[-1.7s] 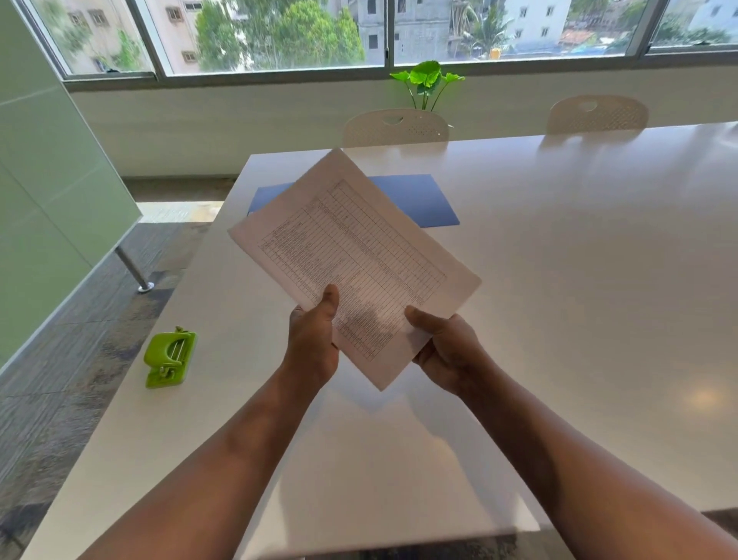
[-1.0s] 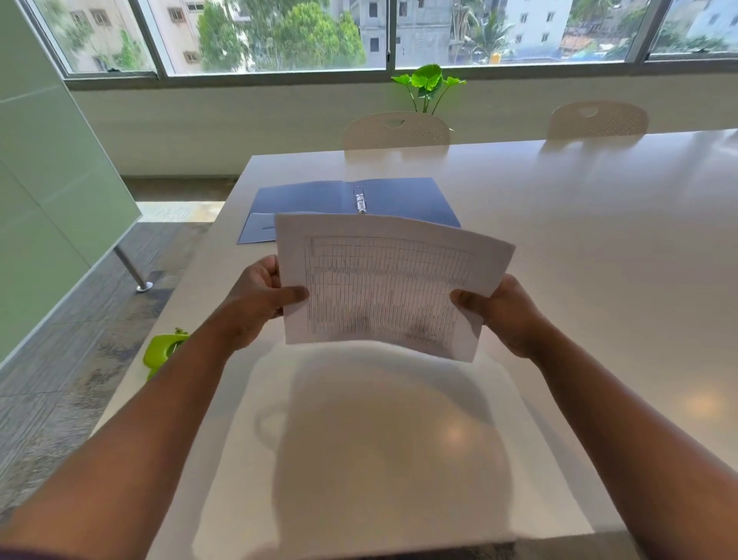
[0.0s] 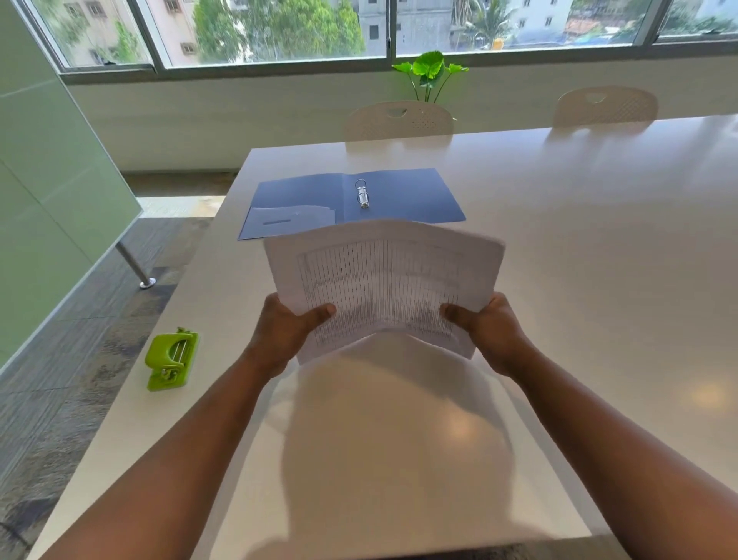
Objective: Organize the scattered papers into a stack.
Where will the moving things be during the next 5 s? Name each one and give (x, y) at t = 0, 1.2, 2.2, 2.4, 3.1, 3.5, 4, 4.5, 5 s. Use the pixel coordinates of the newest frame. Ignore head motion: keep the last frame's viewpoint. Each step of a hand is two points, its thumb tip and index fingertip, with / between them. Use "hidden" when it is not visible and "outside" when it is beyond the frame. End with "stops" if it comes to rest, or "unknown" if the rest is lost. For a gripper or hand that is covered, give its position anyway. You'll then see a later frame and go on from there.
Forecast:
stack of printed papers: (385, 286) (383, 273) (388, 262) (369, 260) (384, 247) (384, 259) (386, 278) (383, 326) (378, 339)
left hand: (332, 307)/(320, 281) (326, 293)/(319, 275) (347, 289)/(344, 266) (321, 275)/(329, 255) (334, 261)/(334, 242) (336, 274)/(337, 256) (345, 287)/(344, 270) (300, 247)/(314, 232) (295, 246)/(306, 235)
right hand: (442, 309)/(442, 292) (442, 295)/(438, 284) (422, 312)/(423, 298) (451, 291)/(442, 281) (425, 270)/(418, 252) (417, 284)/(411, 262) (422, 283)/(413, 266) (413, 329)/(402, 318) (411, 337)/(396, 328)

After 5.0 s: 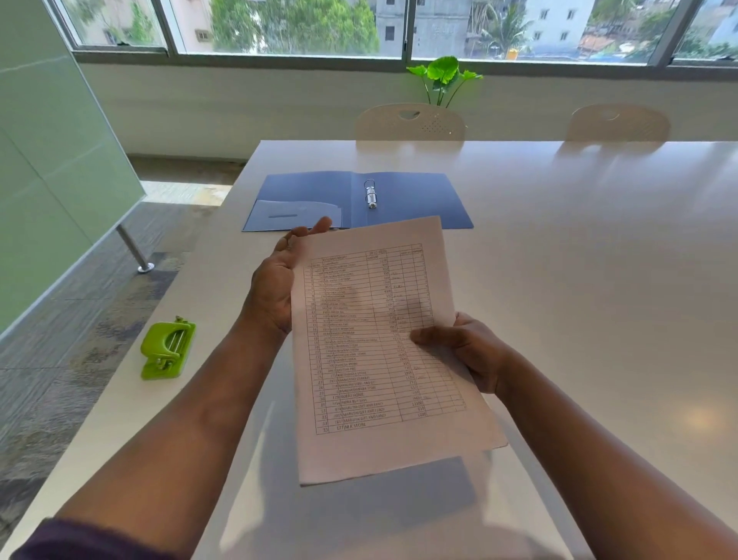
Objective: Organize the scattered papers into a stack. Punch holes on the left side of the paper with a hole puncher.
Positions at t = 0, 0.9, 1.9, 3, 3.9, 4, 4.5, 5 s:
stack of printed papers: (381, 343) (387, 340) (393, 327) (319, 330) (405, 322) (426, 325) (438, 326) (425, 326)
green hole puncher: (167, 348) (167, 348) (167, 348) (164, 347) (321, 326) (344, 326) (358, 328) (359, 328)
left hand: (302, 243)/(314, 232) (308, 238)/(306, 259) (339, 327)/(345, 318) (149, 321)/(152, 328) (317, 308)/(316, 320) (335, 306)/(337, 319) (350, 308)/(353, 323) (350, 308)/(354, 321)
right hand: (415, 344)/(400, 334) (418, 339)/(408, 333) (426, 321)/(421, 320) (345, 323)/(339, 324) (437, 318)/(434, 316) (454, 321)/(450, 316) (463, 321)/(462, 317) (448, 317)/(448, 315)

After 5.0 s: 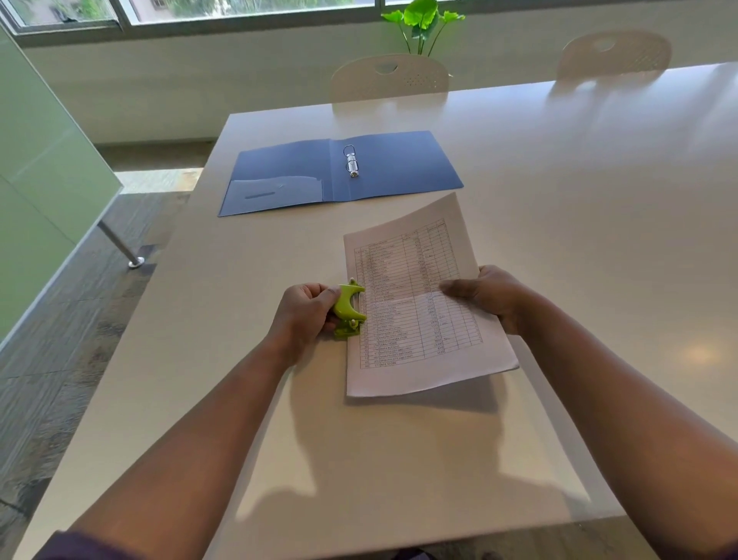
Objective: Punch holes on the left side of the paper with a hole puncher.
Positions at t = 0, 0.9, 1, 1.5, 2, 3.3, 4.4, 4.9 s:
left hand: (337, 288)/(343, 301) (339, 286)/(345, 298) (340, 287)/(346, 297) (344, 288)/(345, 297) (348, 292)/(342, 300) (347, 300)/(327, 319) (358, 296)/(345, 306) (355, 296)/(346, 309)

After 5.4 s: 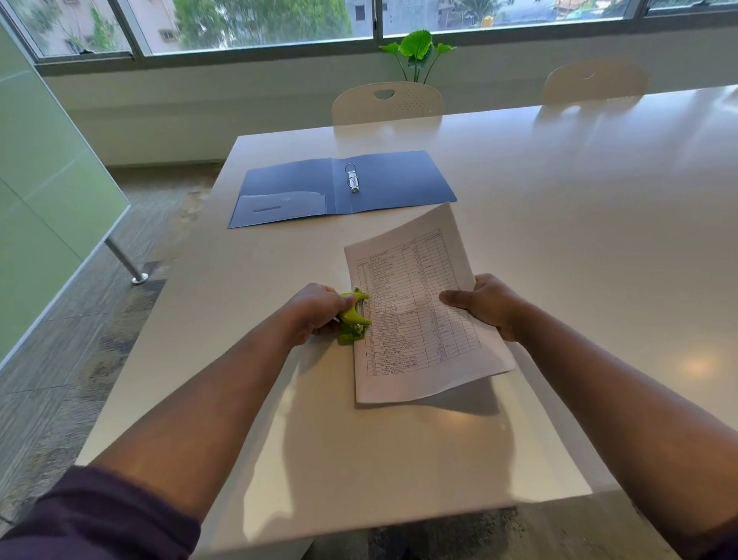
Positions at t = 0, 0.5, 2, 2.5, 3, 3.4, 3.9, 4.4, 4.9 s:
green hole puncher: (352, 316) (349, 311) (354, 310) (350, 305) (337, 298) (339, 293) (340, 292) (344, 304) (347, 305)
left hand: (355, 295)/(350, 310) (346, 291)/(341, 303) (351, 285)/(352, 302) (340, 283)/(340, 299) (329, 277)/(329, 295) (330, 276)/(328, 295) (330, 272)/(325, 293) (345, 278)/(341, 295) (361, 302)/(342, 302)
right hand: (440, 296)/(440, 290) (448, 299)/(446, 291) (443, 300)/(438, 294) (450, 304)/(445, 297) (439, 302)/(436, 300) (437, 301)/(436, 299) (439, 307)/(431, 315) (437, 296)/(432, 296) (435, 298)/(431, 297)

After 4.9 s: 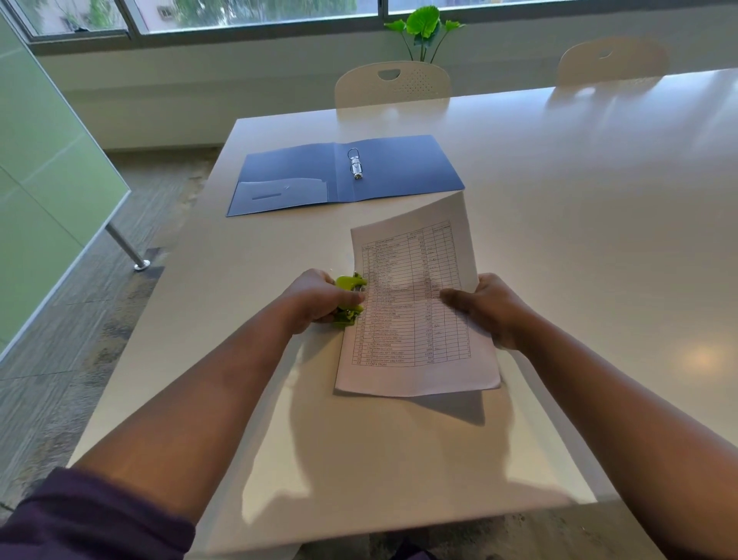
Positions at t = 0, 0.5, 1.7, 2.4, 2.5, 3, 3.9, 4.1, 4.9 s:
green hole puncher: (348, 299) (345, 298) (338, 298) (334, 293) (335, 292) (334, 294) (336, 298) (334, 302) (333, 303)
left hand: (363, 296)/(344, 295) (363, 299)/(342, 294) (343, 282)/(327, 294) (335, 278)/(326, 290) (335, 277)/(327, 289) (340, 280)/(330, 290) (352, 283)/(343, 292) (354, 294)/(341, 297) (348, 289)/(334, 297)
right hand: (441, 293)/(437, 291) (443, 294)/(441, 292) (447, 291)/(446, 293) (442, 299)/(435, 306) (443, 300)/(434, 306) (444, 293)/(435, 297) (438, 287)/(433, 288) (437, 290)/(429, 290) (435, 292)/(426, 290)

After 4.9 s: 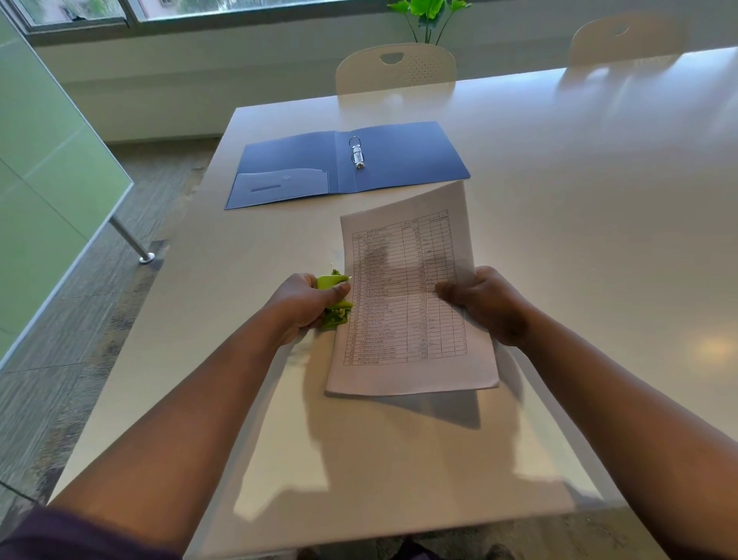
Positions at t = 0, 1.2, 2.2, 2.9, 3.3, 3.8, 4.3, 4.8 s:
left hand: (349, 284)/(335, 293) (336, 332)/(329, 289) (330, 279)/(331, 296) stops
right hand: (440, 287)/(430, 285) (411, 290)/(419, 263) (349, 309)/(343, 312) (352, 309)/(346, 312) (346, 321)/(353, 309) (348, 317)/(352, 315) (325, 339)/(349, 300) (342, 332)/(343, 293)

